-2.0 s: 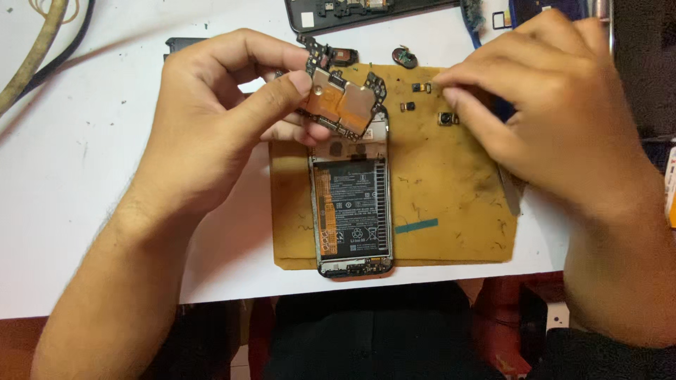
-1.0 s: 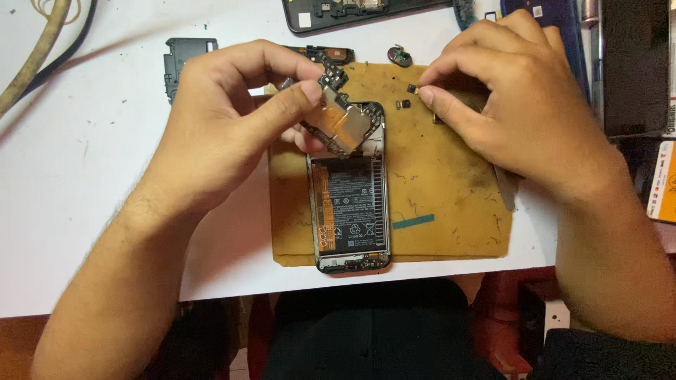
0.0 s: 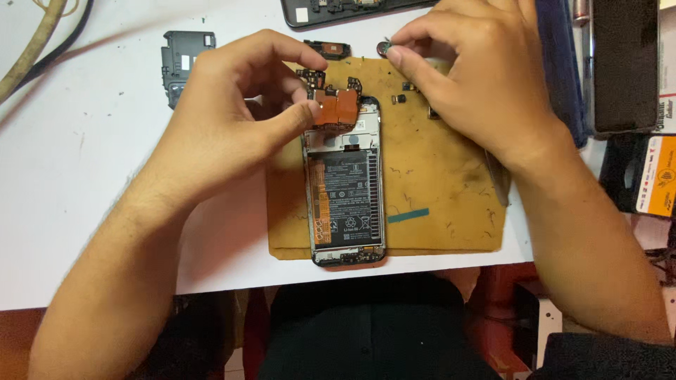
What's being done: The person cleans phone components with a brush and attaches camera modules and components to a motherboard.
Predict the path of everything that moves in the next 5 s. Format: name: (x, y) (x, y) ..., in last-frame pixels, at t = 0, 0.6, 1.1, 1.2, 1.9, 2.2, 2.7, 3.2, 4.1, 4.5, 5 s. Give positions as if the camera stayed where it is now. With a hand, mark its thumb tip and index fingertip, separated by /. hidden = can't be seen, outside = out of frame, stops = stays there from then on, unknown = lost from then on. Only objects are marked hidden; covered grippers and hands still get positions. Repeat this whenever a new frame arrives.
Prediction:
phone motherboard with copper shielding: (332, 107) (316, 97) (326, 116) (325, 118) (327, 95) (330, 108) (349, 138) (337, 146) (337, 120) (334, 124) (332, 126)
tiny black camera module: (398, 50) (397, 47) (396, 97) (396, 96) (399, 105) (401, 111) (392, 129) (379, 119) (381, 111) stops
left hand: (314, 105)/(322, 72) (294, 70)/(315, 35) (341, 124)/(327, 59) (342, 126)/(333, 88) (346, 116)/(317, 117) (347, 117)/(315, 120) (335, 114)/(324, 120) (312, 114)/(327, 112) (358, 128)/(338, 103) (363, 129)/(344, 111) (364, 133)/(350, 118)
right hand: (393, 49)/(397, 52) (406, 45)/(407, 49) (396, 93)/(409, 90) (395, 96)/(407, 88) (403, 109)/(401, 95) (406, 117)/(406, 102) (392, 136)/(404, 119) (384, 123)/(393, 121) (382, 121)/(416, 94) (378, 121)/(412, 99) (376, 122)/(409, 103)

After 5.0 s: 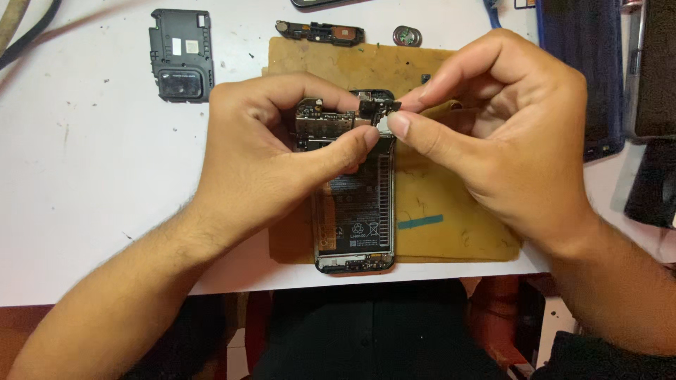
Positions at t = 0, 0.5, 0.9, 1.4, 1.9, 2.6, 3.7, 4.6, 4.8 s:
phone motherboard with copper shielding: (338, 122) (335, 131) (332, 135) (333, 143) (331, 146) (332, 109) (349, 90) (354, 107) (359, 108)
tiny black camera module: (393, 107) (387, 113) (386, 123) (386, 131) (386, 139) hidden (392, 87) (309, 79) (303, 102)
left hand: (374, 132)/(359, 113) (368, 132)/(356, 119) (365, 137)/(359, 124) (371, 149)/(360, 140) (365, 158)/(363, 149) (341, 130)/(357, 86) (345, 103)/(321, 75) (351, 119)/(337, 88) (355, 121)/(323, 104)
right hand: (388, 118)/(429, 98) (381, 123)/(422, 106) (376, 137)/(386, 95) (376, 133)/(380, 123) (373, 145)/(384, 133) (483, 45)/(475, 45) (451, 76)/(455, 69) (431, 76)/(444, 58) (435, 69)/(446, 52)

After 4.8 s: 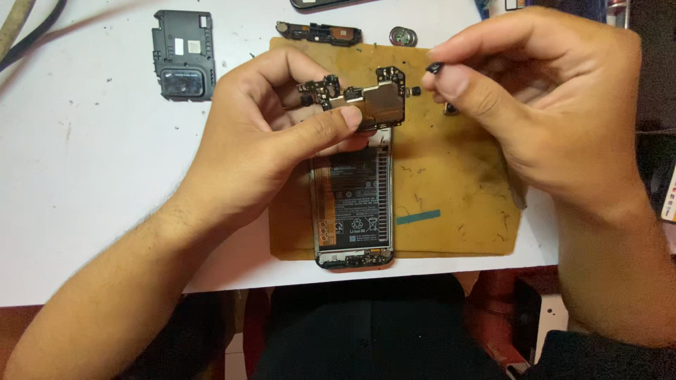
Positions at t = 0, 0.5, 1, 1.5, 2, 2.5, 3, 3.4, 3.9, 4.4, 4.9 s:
phone motherboard with copper shielding: (361, 106) (364, 106) (367, 113) (367, 115) (367, 115) (373, 116) (361, 105) (365, 108) (371, 113) (370, 115) (366, 125)
tiny black camera module: (307, 99) (310, 100) (319, 100) hidden hidden hidden (332, 108) (336, 107) hidden hidden hidden
small camera module with flex cable: (434, 69) (437, 83) (441, 77) (450, 74) (482, 49) (445, 71) (388, 117) (390, 112) (395, 129) (396, 130) (402, 117)
left hand: (357, 117)/(326, 102) (360, 118)/(318, 103) (366, 123)/(334, 110) (368, 125)/(339, 112) (368, 119)/(339, 109) (367, 119)/(356, 108) (369, 125)/(357, 113) (367, 124)/(359, 111) (368, 130)/(368, 109) (368, 134)/(368, 112) (373, 134)/(372, 114)
right hand: (434, 68)/(444, 52) (447, 76)/(442, 67) (444, 70)/(439, 35) (457, 62)/(441, 64) (462, 54)/(471, 39) (433, 65)/(444, 55) (375, 113)/(384, 95) (377, 100)/(392, 92) (398, 109)/(400, 110) (399, 113)/(400, 107) (386, 111)/(419, 103)

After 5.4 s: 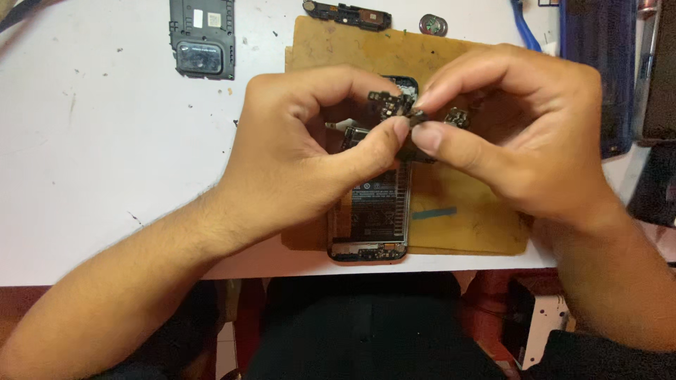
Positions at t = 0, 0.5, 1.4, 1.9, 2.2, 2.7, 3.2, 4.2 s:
phone motherboard with copper shielding: (396, 122) (397, 124) (399, 129) (402, 135) (394, 117) (382, 101) (377, 87) (374, 102)
tiny black camera module: hidden (367, 100) (366, 109) (369, 121) (366, 90) hidden hidden hidden
small camera module with flex cable: (417, 115) (412, 105) (410, 112) (411, 119) (409, 96) (397, 80) (377, 63) (374, 80)
left hand: (406, 125)/(407, 109) (404, 121)/(401, 115) (401, 131)/(402, 112) (403, 138)/(404, 122) (413, 122)/(394, 113) (402, 96)/(376, 91) (341, 92)/(355, 48) (335, 104)/(349, 76)
right hand: (414, 126)/(430, 105) (413, 119)/(443, 85) (413, 119)/(455, 103) (419, 119)/(473, 109) (420, 102)/(452, 89) (428, 91)/(440, 60) (413, 59)/(421, 40) (428, 70)/(405, 60)

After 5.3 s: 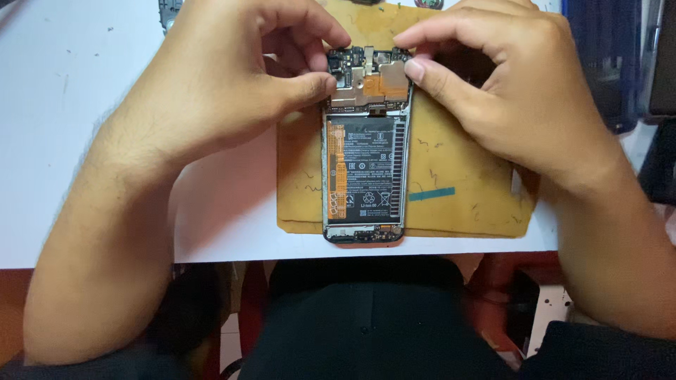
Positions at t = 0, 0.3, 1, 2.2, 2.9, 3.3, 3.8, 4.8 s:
left hand: (328, 84)/(346, 57) (332, 81)/(348, 55) (329, 83)/(342, 56) (328, 83)/(346, 58) (318, 82)/(337, 53) (315, 88)/(319, 48) (330, 106)/(325, 55) (332, 103)/(335, 55)
right hand: (410, 62)/(406, 44) (411, 57)/(404, 47) (423, 40)/(406, 31) (421, 83)/(428, 82) (405, 78)/(413, 62) (393, 84)/(371, 71) (397, 88)/(372, 80) (486, 81)/(503, 54)

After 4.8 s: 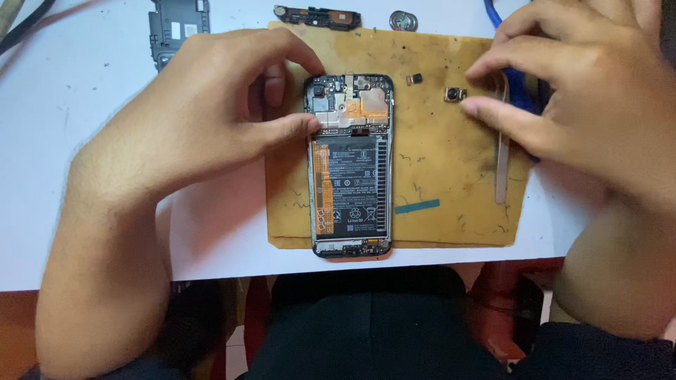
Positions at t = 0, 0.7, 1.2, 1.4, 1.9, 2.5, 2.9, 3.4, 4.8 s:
large square camera module: (453, 94) (445, 97) (389, 110) (337, 113) (319, 105) (316, 107) (318, 106) (326, 105) (319, 106)
left hand: (314, 127)/(314, 83) (283, 99)/(306, 76) (280, 99)/(294, 84) (295, 112)/(291, 91) (294, 111)/(296, 91) (296, 112)/(295, 88) (302, 109)/(296, 89) (318, 107)/(300, 84) (284, 91)/(313, 81)
right hand: (464, 98)/(478, 73) (448, 109)/(461, 89) (390, 127)/(403, 101) (343, 123)/(350, 100) (318, 122)/(328, 96) (341, 126)/(331, 115) (350, 123)/(337, 110) (355, 118)/(345, 114) outside/(463, 5)

